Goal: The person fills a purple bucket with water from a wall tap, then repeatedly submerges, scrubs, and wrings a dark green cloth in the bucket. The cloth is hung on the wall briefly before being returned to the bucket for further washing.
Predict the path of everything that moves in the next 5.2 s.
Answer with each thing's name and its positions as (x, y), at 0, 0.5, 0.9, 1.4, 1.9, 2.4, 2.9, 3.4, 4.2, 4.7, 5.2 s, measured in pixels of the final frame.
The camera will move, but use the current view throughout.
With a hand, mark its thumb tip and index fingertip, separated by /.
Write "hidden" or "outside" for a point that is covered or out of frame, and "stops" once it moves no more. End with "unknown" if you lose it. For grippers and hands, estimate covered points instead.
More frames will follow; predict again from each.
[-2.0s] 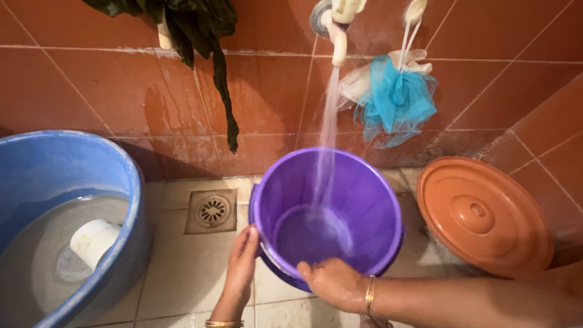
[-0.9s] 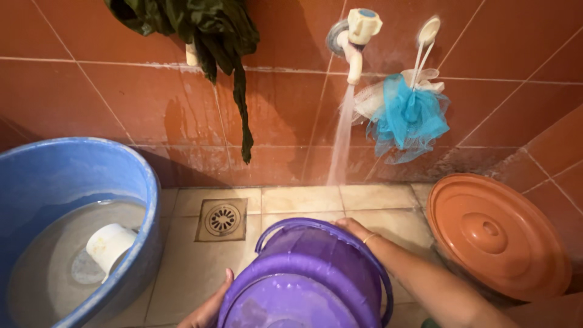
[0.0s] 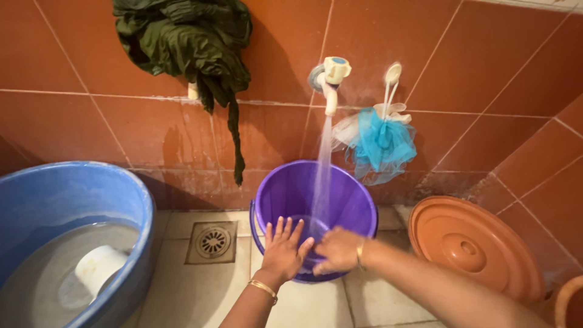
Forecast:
left hand: (313, 238)/(301, 217) (316, 234)/(294, 218) (313, 239)/(292, 229) (313, 238)/(292, 232) (312, 239)/(293, 237) (308, 235)/(287, 214) (310, 233)/(287, 216) (311, 238)/(292, 243) (305, 233)/(283, 209) stops
right hand: (315, 267)/(319, 250) (323, 78)/(338, 62) (341, 75)/(338, 60) (349, 65)/(348, 66) (341, 72)/(338, 60) (342, 97)/(349, 67) (362, 208)/(362, 200) (358, 225)/(368, 194) (359, 236)/(364, 196) stops

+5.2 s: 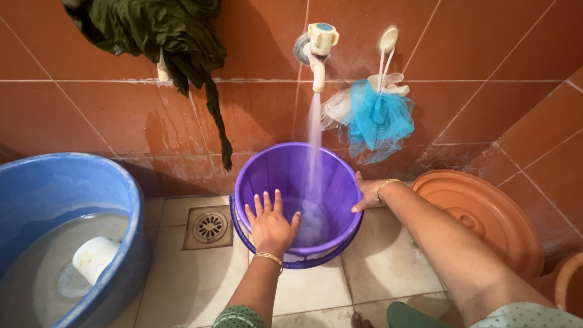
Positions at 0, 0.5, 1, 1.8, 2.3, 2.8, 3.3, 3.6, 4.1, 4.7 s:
purple plastic bucket: (297, 203) (296, 204) (296, 204) (225, 195) (225, 195) (225, 195) (225, 195) (225, 195) (240, 162) (226, 168)
dark green cloth with straps: (173, 18) (173, 18) (173, 18) outside outside (269, 186) (315, 150) (303, 213) (300, 237) (290, 225)
dark olive green cloth: (144, 35) (144, 35) (144, 35) (162, 22) outside (296, 241) (291, 295) stops
left hand: (297, 214)/(274, 190) (297, 213)/(275, 189) (295, 212)/(271, 188) (297, 217)/(272, 192) (294, 216)/(271, 192) (217, 201)/(255, 191) (263, 152)/(272, 158) (273, 197)/(261, 174) (263, 206)/(260, 191) (263, 200)/(264, 193)
right hand: (353, 213)/(360, 172) (352, 213)/(359, 171) (350, 213)/(357, 172) (180, 71)/outside outside (304, 196)/(293, 167) (346, 136)/(356, 125) (331, 199)/(320, 190) (281, 245)/(276, 226) (285, 210)/(288, 204)

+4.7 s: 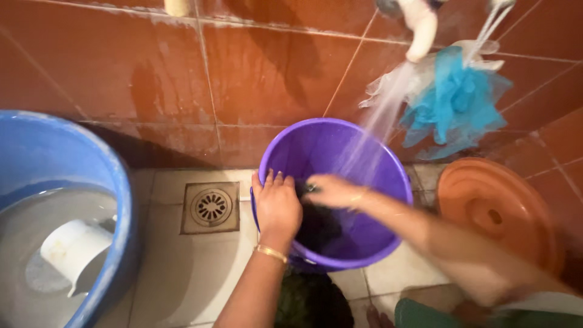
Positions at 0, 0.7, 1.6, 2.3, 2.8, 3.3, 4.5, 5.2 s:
purple plastic bucket: (333, 194) (316, 180) (336, 196) (325, 186) (317, 182) (328, 192) (327, 184) (328, 192)
dark green cloth with straps: (315, 220) (311, 217) (339, 189) (315, 219) (318, 209) (318, 207) (317, 203) (373, 140)
left hand: (287, 191)/(286, 180) (304, 197)/(287, 185) (288, 188)/(289, 180) (286, 192)/(287, 181) (292, 200)/(285, 188) (286, 187)/(288, 179) (289, 191)/(288, 180) (283, 186)/(284, 175)
right hand: (308, 200)/(310, 192) (287, 233)/(282, 216) (362, 157)/(362, 169) (302, 203)/(296, 188) (280, 232)/(273, 211) (331, 200)/(324, 189) (288, 226)/(281, 216) (448, 65)/(438, 47)

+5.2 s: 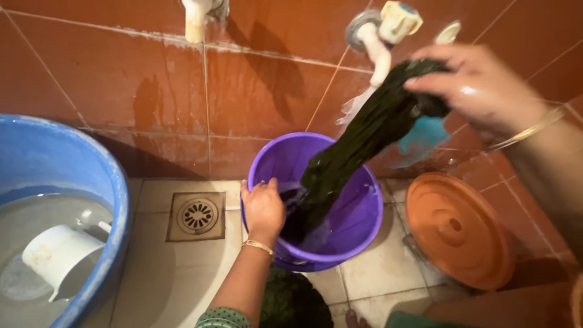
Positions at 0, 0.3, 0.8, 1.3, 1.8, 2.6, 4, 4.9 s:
dark green cloth with straps: (351, 150) (308, 195) (290, 203) (389, 145) (306, 221) (341, 173) outside (206, 71)
left hand: (271, 194)/(273, 184) (273, 194)/(275, 183) (274, 199)/(274, 186) (343, 217)/(302, 154) (279, 223)/(276, 219) (367, 141)/(370, 131) outside (248, 174)/(237, 169)
right hand: (410, 92)/(403, 77) (343, 184)/(330, 173) (271, 234)/(265, 231) (399, 106)/(390, 88) (336, 223)/(315, 211) (305, 216)/(307, 173) outside outside/(260, 304)

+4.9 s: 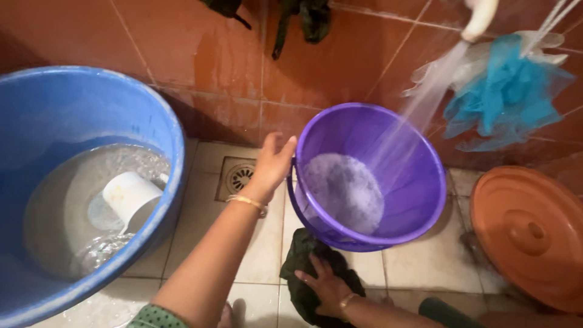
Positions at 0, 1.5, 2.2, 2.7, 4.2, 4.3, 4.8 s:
dark olive green cloth: (319, 278) (335, 186) (335, 194) (360, 190) (351, 178) (333, 184) (346, 180)
left hand: (291, 138)/(281, 133) (319, 171)/(323, 168) (317, 169)/(321, 167) (317, 163)/(321, 165) (313, 165)/(319, 162) (312, 168)/(317, 165) (313, 163)/(315, 166)
right hand: (316, 311)/(293, 270) (328, 216)/(308, 211) (339, 228)/(328, 209) (396, 170)/(386, 165) (377, 175)/(364, 158) (348, 193)/(337, 176) (362, 173)/(358, 161)

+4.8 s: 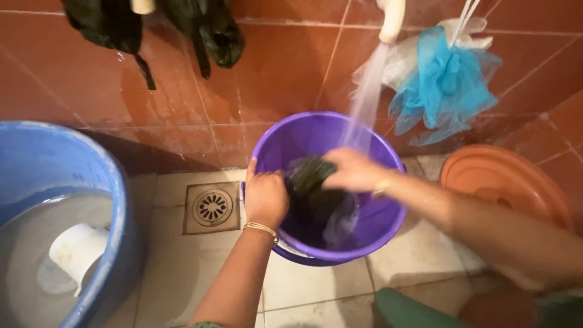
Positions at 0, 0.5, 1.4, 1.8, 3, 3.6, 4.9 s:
dark olive green cloth: (312, 196) (347, 165) (369, 157) (336, 180) (302, 209) (303, 203) outside
left hand: (277, 183)/(280, 185) (277, 186)/(280, 186) (305, 238)/(292, 178) (306, 198)/(298, 191) (302, 207)/(301, 196) (302, 186)/(296, 174) outside
right hand: (327, 185)/(321, 174) (387, 124)/(382, 101) (417, 104)/(409, 81) (395, 150)/(375, 134) (383, 153)/(376, 154) unknown

